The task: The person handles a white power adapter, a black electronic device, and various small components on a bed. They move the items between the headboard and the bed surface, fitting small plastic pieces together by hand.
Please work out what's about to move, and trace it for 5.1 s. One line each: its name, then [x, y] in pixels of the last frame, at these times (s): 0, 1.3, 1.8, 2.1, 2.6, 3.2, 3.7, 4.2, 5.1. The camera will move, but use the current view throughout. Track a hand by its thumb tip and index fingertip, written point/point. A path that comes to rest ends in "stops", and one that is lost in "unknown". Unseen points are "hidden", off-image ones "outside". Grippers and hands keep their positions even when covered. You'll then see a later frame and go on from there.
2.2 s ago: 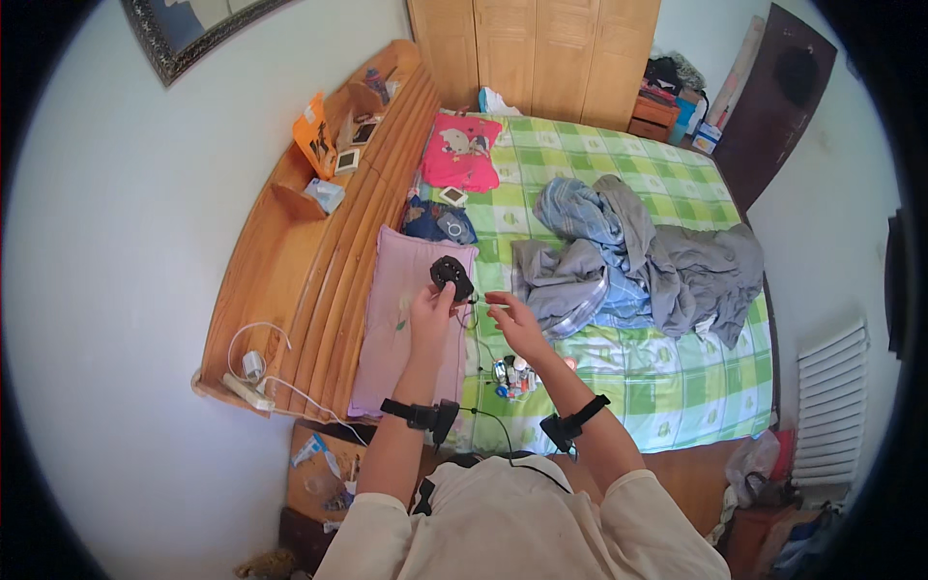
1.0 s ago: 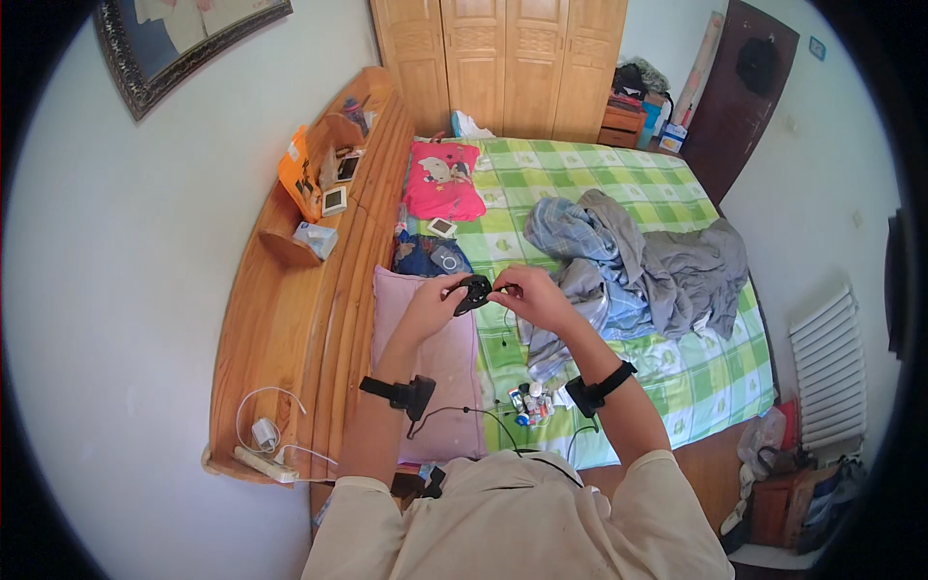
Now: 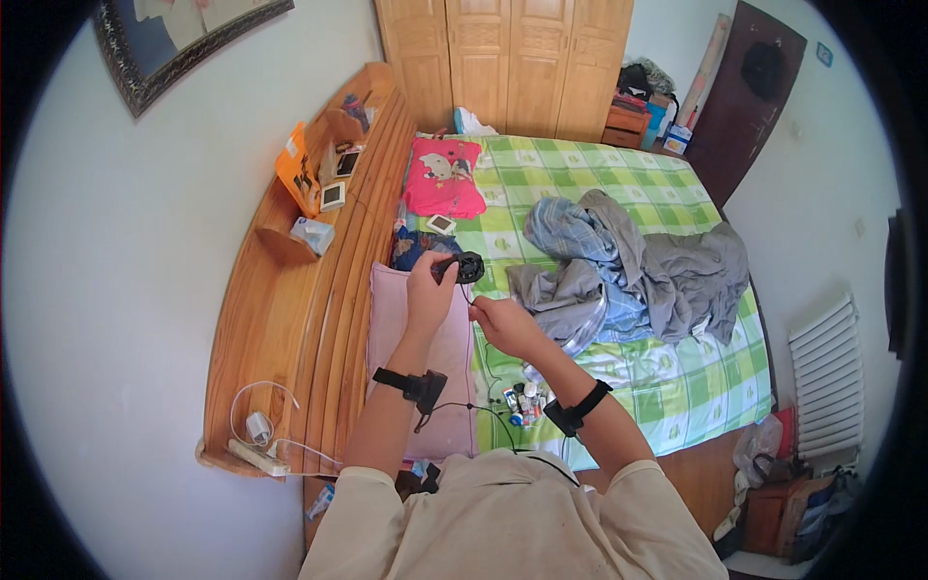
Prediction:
black power adapter with cord: [464, 268] [465, 307] [485, 340] [462, 323] [469, 353] [488, 309] [499, 333] [507, 309] [436, 314]
left hand: [454, 262]/[449, 257] [453, 295]/[450, 281] [470, 332]/[474, 318] [447, 316]/[448, 306] [459, 337]/[458, 325] [469, 303]/[467, 290] [485, 322]/[485, 308] [486, 303]/[487, 290] [428, 314]/[422, 304]
right hand: [475, 307]/[476, 309] [481, 320]/[486, 320] [490, 318]/[492, 315] [470, 347]/[469, 345] [475, 342]/[492, 334] [497, 328]/[495, 335] [504, 317]/[515, 314] [506, 308]/[503, 314] [437, 312]/[442, 290]

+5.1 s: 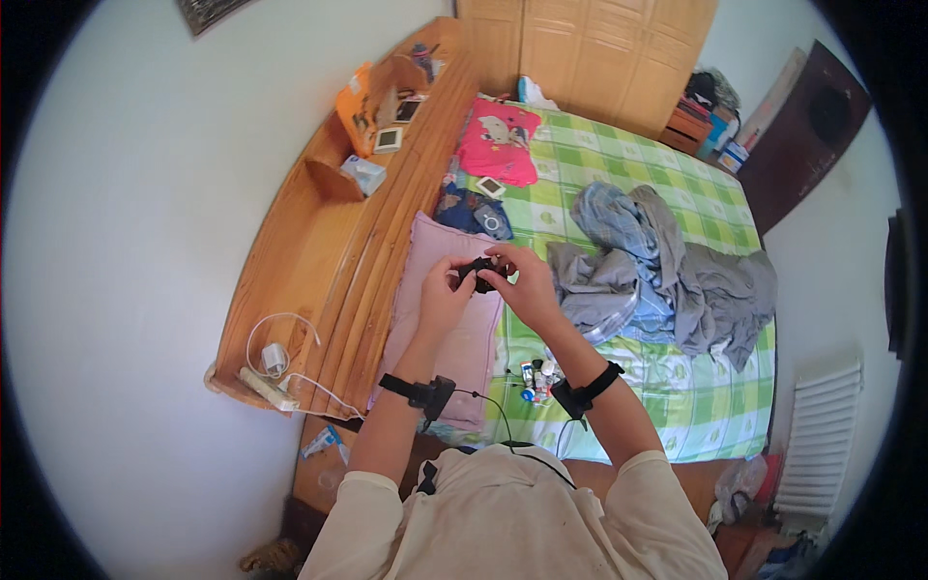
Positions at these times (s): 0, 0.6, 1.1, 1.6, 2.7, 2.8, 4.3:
black power adapter with cord: [483, 274] [342, 282] [311, 301] [292, 315] [280, 318] stops
left hand: [472, 272]/[468, 261] [344, 291]/[340, 292] [317, 319]/[303, 314] [303, 329]/[291, 326] [297, 330]/[285, 328] [296, 329]/[285, 327] [537, 344]/[535, 340]
right hand: [484, 272]/[492, 251] [348, 273]/[352, 273] [314, 296]/[318, 294] [297, 312]/[297, 309] [298, 313]/[298, 301] [299, 312]/[299, 301] [566, 356]/[566, 351]

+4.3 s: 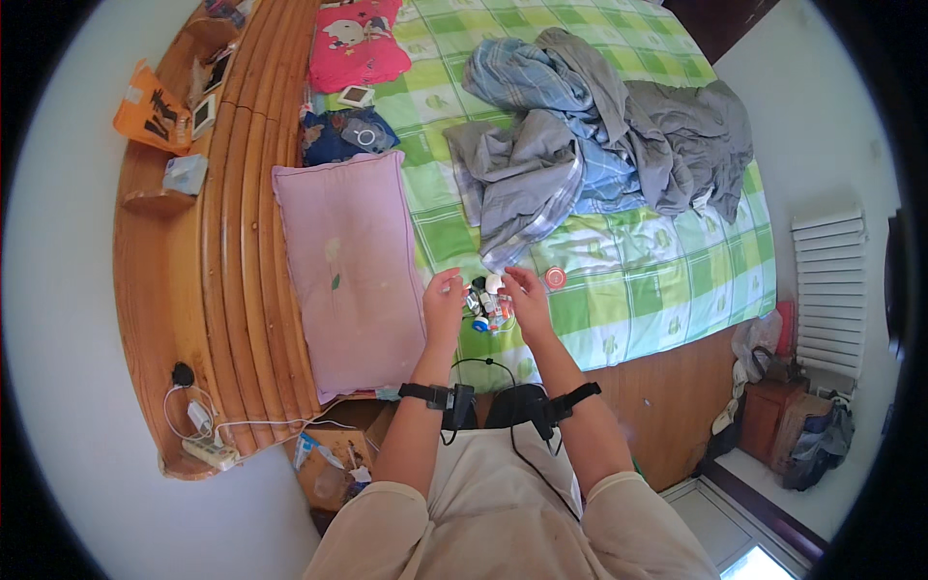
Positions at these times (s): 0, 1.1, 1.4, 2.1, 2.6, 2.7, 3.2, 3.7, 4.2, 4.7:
short black cable: hidden [473, 306] [476, 293] [473, 238] [429, 203] [415, 204] [396, 206] [347, 194] [267, 259] [215, 372]
left hand: [459, 274]/[458, 267] [468, 306]/[466, 304] [474, 293]/[478, 285] [456, 237]/[462, 228] [418, 191]/[440, 176] [406, 185]/[420, 163] [388, 214]/[410, 220] [316, 182]/[334, 200] [251, 255]/[272, 248] [206, 374]/[215, 371]
right hand: [506, 274]/[505, 266] [473, 303]/[471, 306] [477, 287]/[479, 295] [487, 224]/[490, 229] [436, 228]/[434, 228] [422, 240]/[424, 239] [399, 201]/[413, 194] [361, 190]/[364, 183] [273, 262]/[271, 260] [216, 367]/[217, 360]

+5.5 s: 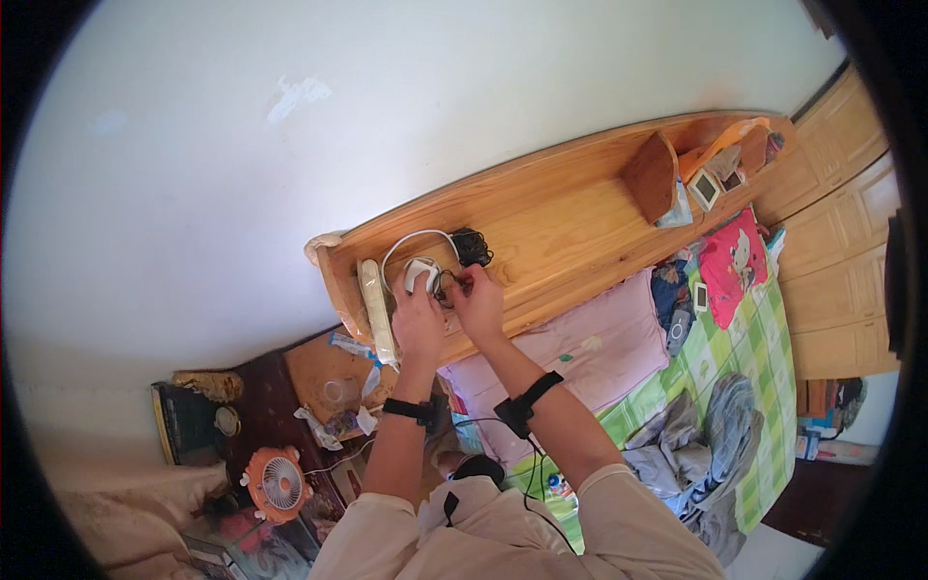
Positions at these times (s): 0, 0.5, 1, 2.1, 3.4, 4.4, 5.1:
short black cable: [447, 283] [451, 283] [447, 283] [456, 292] [444, 306] [446, 293] [445, 241]
left hand: [428, 294]/[425, 271] [440, 295]/[431, 265] [427, 286]/[416, 261] [447, 284]/[442, 281] [426, 282]/[402, 271] [423, 278]/[402, 254] [420, 263]/[407, 254]
right hand: [455, 280]/[463, 273] [456, 284]/[458, 267] [454, 281]/[458, 267] [465, 277]/[473, 268] [452, 303]/[451, 290] [460, 304]/[461, 292] [454, 255]/[454, 243]

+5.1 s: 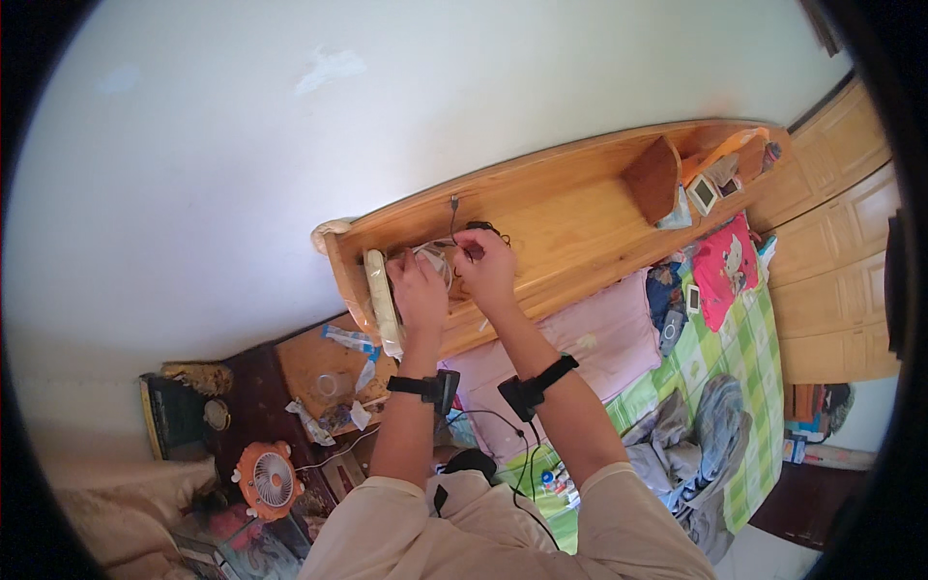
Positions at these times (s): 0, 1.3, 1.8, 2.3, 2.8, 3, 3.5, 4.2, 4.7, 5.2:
black power adapter with cord: [481, 232] [481, 232] [496, 241] [488, 241] [473, 245] [455, 246] [463, 251] stops
short black cable: [454, 232] [450, 237] [462, 255] [462, 255] [462, 255] hidden hidden hidden hidden hidden
left hand: [423, 254]/[409, 245] [455, 263]/[455, 253] [453, 264]/[445, 255] [455, 269]/[439, 250] [457, 269]/[428, 244] [458, 268]/[431, 242] [467, 265]/[446, 244] [633, 371]/[636, 362] [632, 476]/[634, 469] [568, 483]/[570, 473]
right hand: [458, 247]/[459, 235] [461, 257]/[461, 242] [505, 241]/[510, 230] [497, 240]/[501, 225] [486, 243]/[491, 224] [473, 246]/[477, 227] [482, 246]/[496, 223] [640, 377]/[652, 365] [628, 486]/[636, 480] [559, 489]/[561, 487]

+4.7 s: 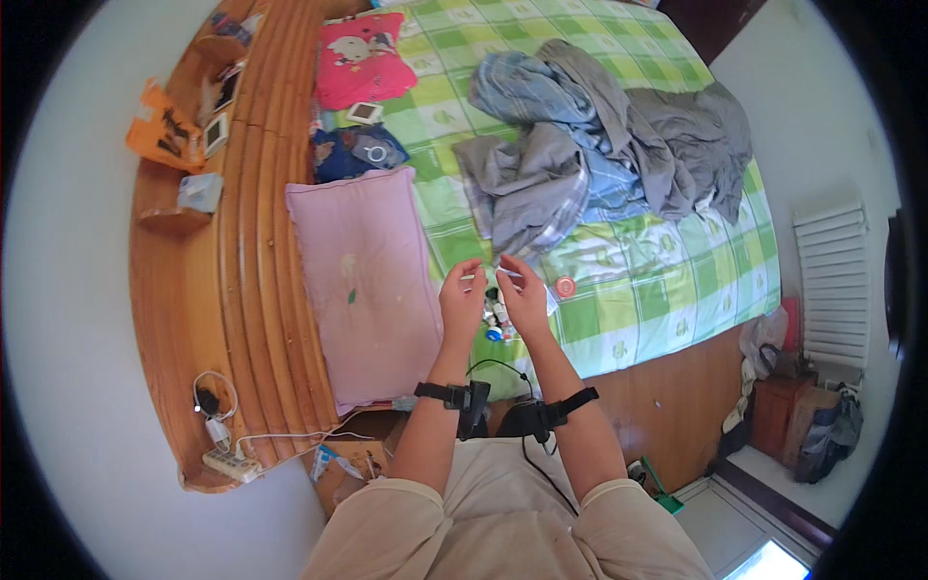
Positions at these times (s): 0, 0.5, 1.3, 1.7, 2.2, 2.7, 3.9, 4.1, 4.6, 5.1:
white square power adapter: hidden [530, 307] [534, 309] [531, 309] [519, 310] [512, 309] [430, 259] [445, 279] [401, 237] [261, 229]
left hand: [481, 267]/[478, 258] [522, 308]/[514, 299] [535, 310]/[522, 303] [534, 312]/[520, 306] [516, 309]/[512, 297] [507, 313]/[501, 286] [440, 257]/[437, 222] [425, 264]/[431, 232] [371, 245]/[388, 210] [246, 240]/[252, 225]
right hand: [498, 272]/[503, 254] [531, 317]/[535, 309] [537, 321]/[543, 304] [536, 322]/[544, 305] [538, 298]/[539, 278] [524, 275]/[510, 280] [455, 272]/[477, 248] [440, 257]/[466, 231] [400, 187]/[407, 196] [283, 213]/[277, 216]

